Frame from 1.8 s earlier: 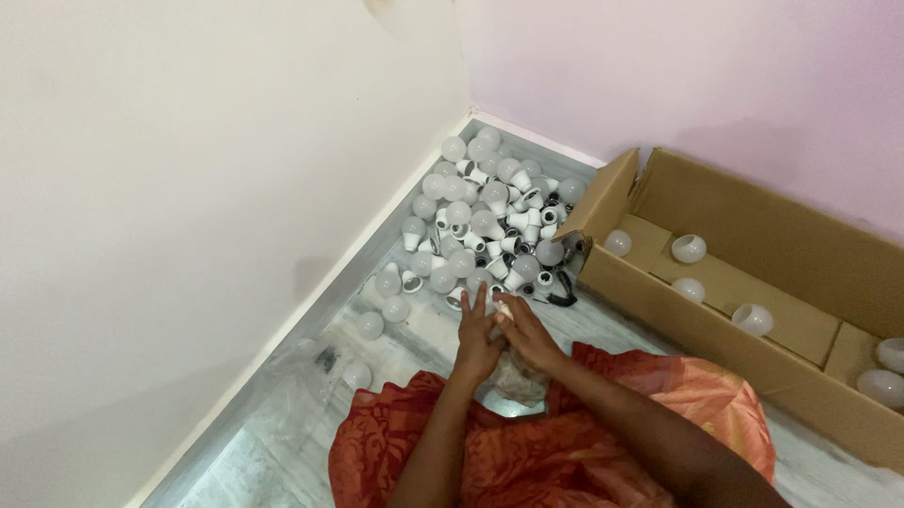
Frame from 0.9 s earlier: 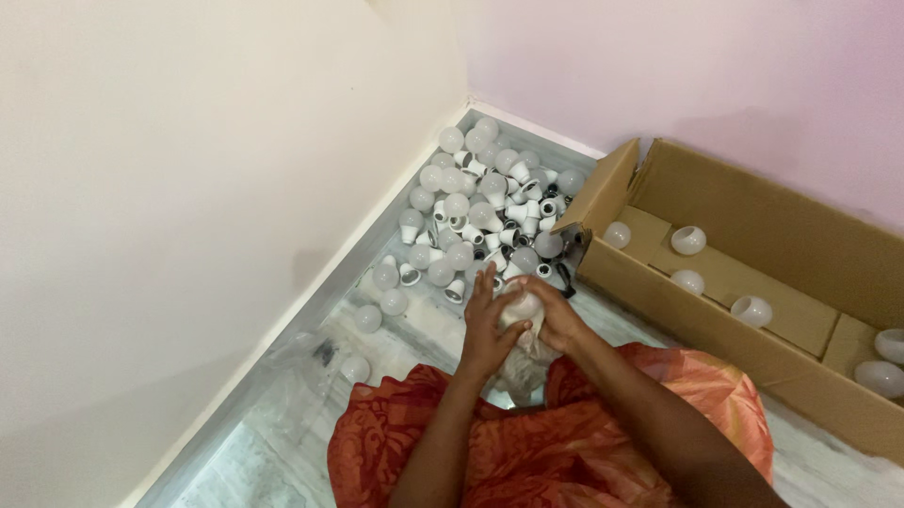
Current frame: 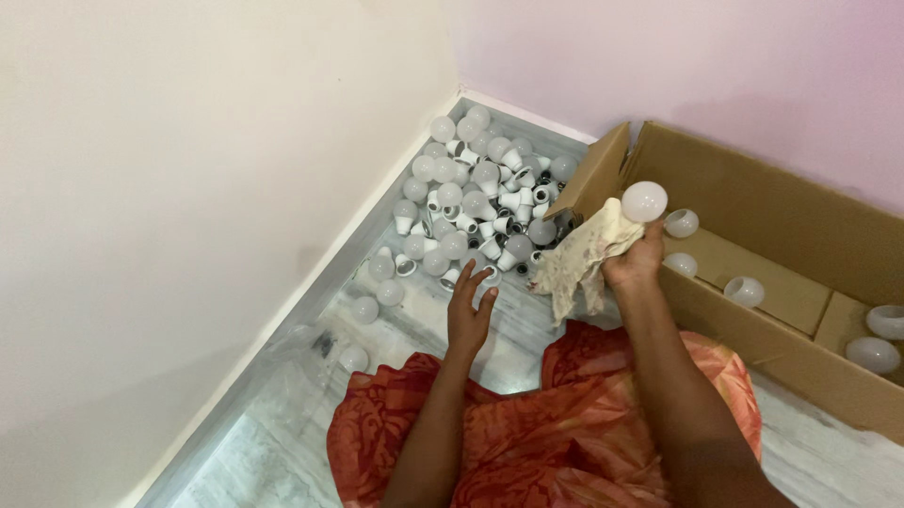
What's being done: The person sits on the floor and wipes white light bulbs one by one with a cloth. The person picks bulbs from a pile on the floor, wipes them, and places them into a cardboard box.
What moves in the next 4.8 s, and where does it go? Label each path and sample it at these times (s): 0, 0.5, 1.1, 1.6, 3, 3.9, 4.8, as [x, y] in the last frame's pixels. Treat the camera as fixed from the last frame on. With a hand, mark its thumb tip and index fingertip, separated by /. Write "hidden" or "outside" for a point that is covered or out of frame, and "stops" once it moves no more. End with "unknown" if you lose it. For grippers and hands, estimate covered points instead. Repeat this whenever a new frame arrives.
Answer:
stained cream cloth: [582, 257] [549, 276] [494, 345] [499, 346] [498, 341] [499, 344] [509, 326]
white bulb dome: [644, 202] [724, 290] stops
white bulb dome: [355, 358] [355, 358] [355, 358] hidden hidden [501, 287] [496, 284]
white bulb dome: [366, 308] [366, 308] [366, 308] [365, 308] [446, 308] stops
left hand: [495, 289]/[489, 270] [508, 309]/[487, 277] [495, 309]/[488, 299] [399, 307]/[346, 297] [366, 422]/[351, 395] [515, 304]/[509, 263] [497, 277]/[497, 274]
right hand: [663, 214]/[629, 198] [548, 264]/[542, 255] [516, 314]/[508, 299] [515, 318]/[509, 304] [516, 314]/[509, 304] [533, 262]/[518, 258] [508, 288]/[508, 252]

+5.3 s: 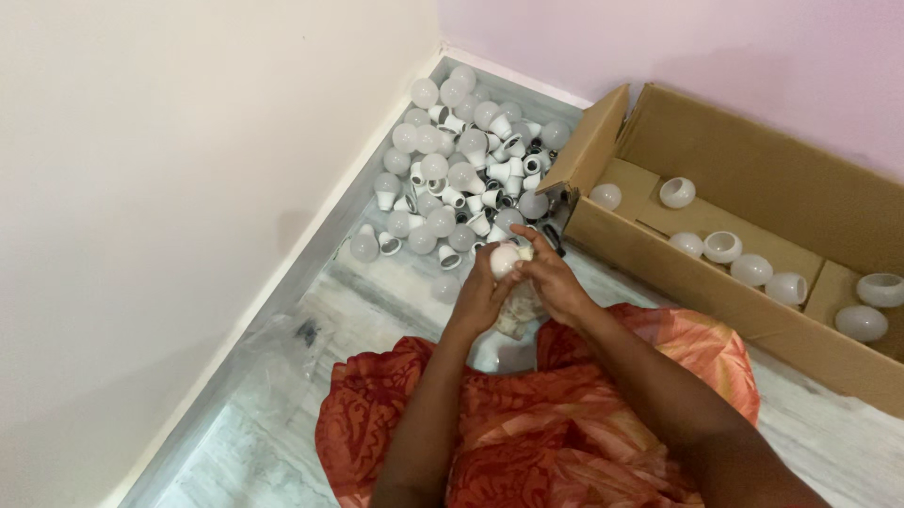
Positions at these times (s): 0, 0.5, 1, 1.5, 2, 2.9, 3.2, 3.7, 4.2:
stained cream cloth: [518, 308] [515, 312] [509, 311] [501, 314] [505, 305] [506, 312] stops
left hand: [513, 271]/[497, 249] [511, 276]/[491, 251] [508, 276]/[487, 253] [504, 281]/[490, 245] [505, 287]/[504, 251] [513, 294]/[503, 249] [510, 279]/[488, 245] stops
right hand: [516, 265]/[510, 229] [516, 260]/[510, 228] [511, 260]/[507, 223] [499, 287]/[504, 224] [512, 268]/[508, 228] [511, 256]/[503, 231] [508, 264]/[500, 237] [511, 255]/[501, 235] [502, 273]/[492, 236]

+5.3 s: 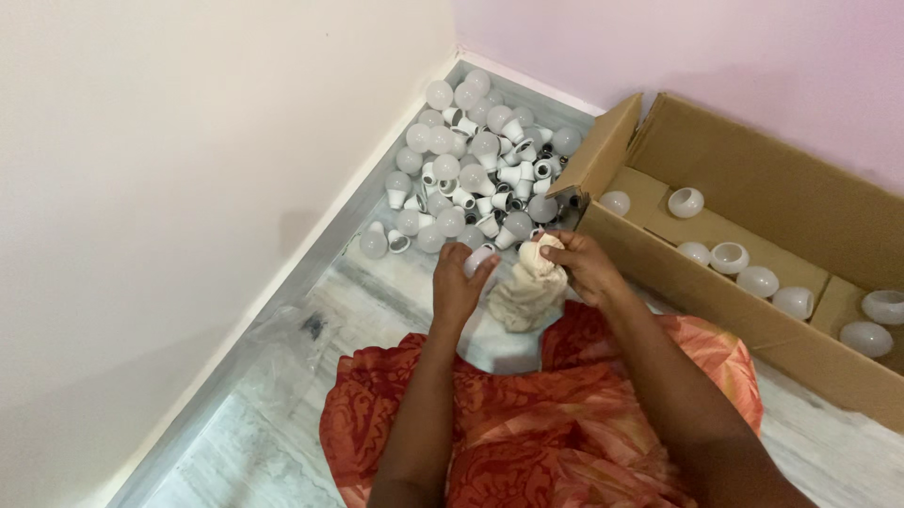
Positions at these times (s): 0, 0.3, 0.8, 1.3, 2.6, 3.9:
stained cream cloth: [528, 288] [512, 304] [538, 303] [510, 263] [520, 303] [535, 323]
white bulb dome: [480, 261] [497, 271] [534, 283] [516, 293] [506, 282] [526, 296]
left hand: [497, 261]/[473, 254] [492, 262]/[502, 256] [524, 283]/[530, 286] [494, 261]/[501, 257] [494, 261]/[505, 263] [518, 283]/[515, 289]
right hand: [543, 249]/[537, 240] [507, 279]/[498, 259] [527, 242]/[507, 254] [514, 255]/[501, 240] [513, 260]/[498, 255] [517, 262]/[506, 279]

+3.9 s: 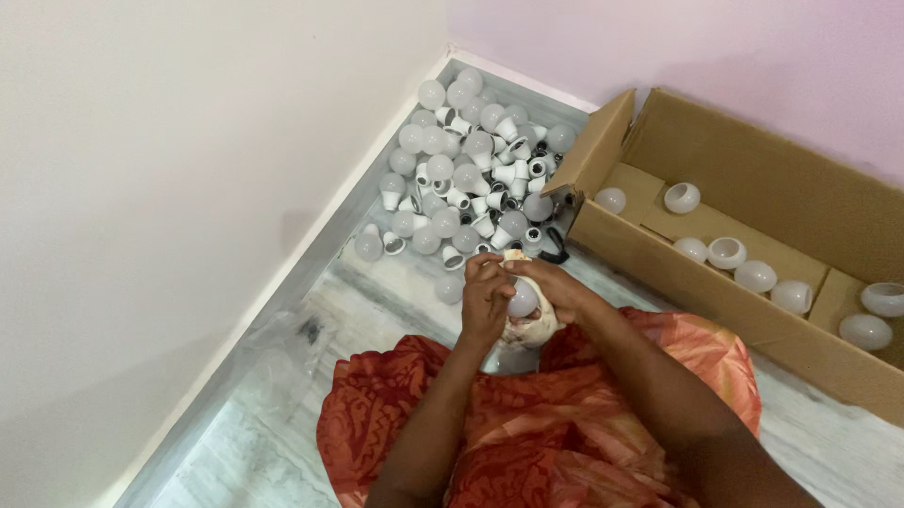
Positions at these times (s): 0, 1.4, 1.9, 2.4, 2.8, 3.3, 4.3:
white bulb dome: [521, 298] [527, 296] [520, 278] [538, 293] [539, 290] [532, 295] [531, 291]
left hand: [512, 285]/[510, 291] [513, 275]/[511, 288] [538, 287]/[520, 288] [544, 312]/[539, 300] [536, 311]/[538, 302] [531, 320]/[526, 307] [534, 312]/[529, 303]
right hand: [512, 264]/[502, 281] [521, 262]/[509, 277] [536, 257]/[507, 264] [527, 259]/[509, 265] [530, 257]/[517, 272] [519, 269]/[515, 278] [519, 263]/[511, 273]

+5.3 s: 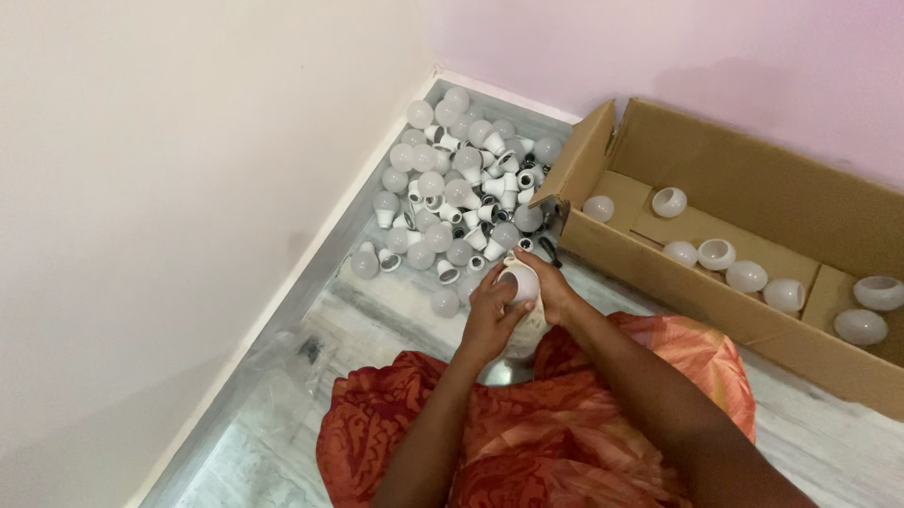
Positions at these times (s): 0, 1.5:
white bulb dome: [520, 284] [659, 227]
left hand: [533, 302]/[523, 298] [458, 246]/[451, 210]
right hand: [519, 247]/[504, 265] [510, 329]/[492, 323]

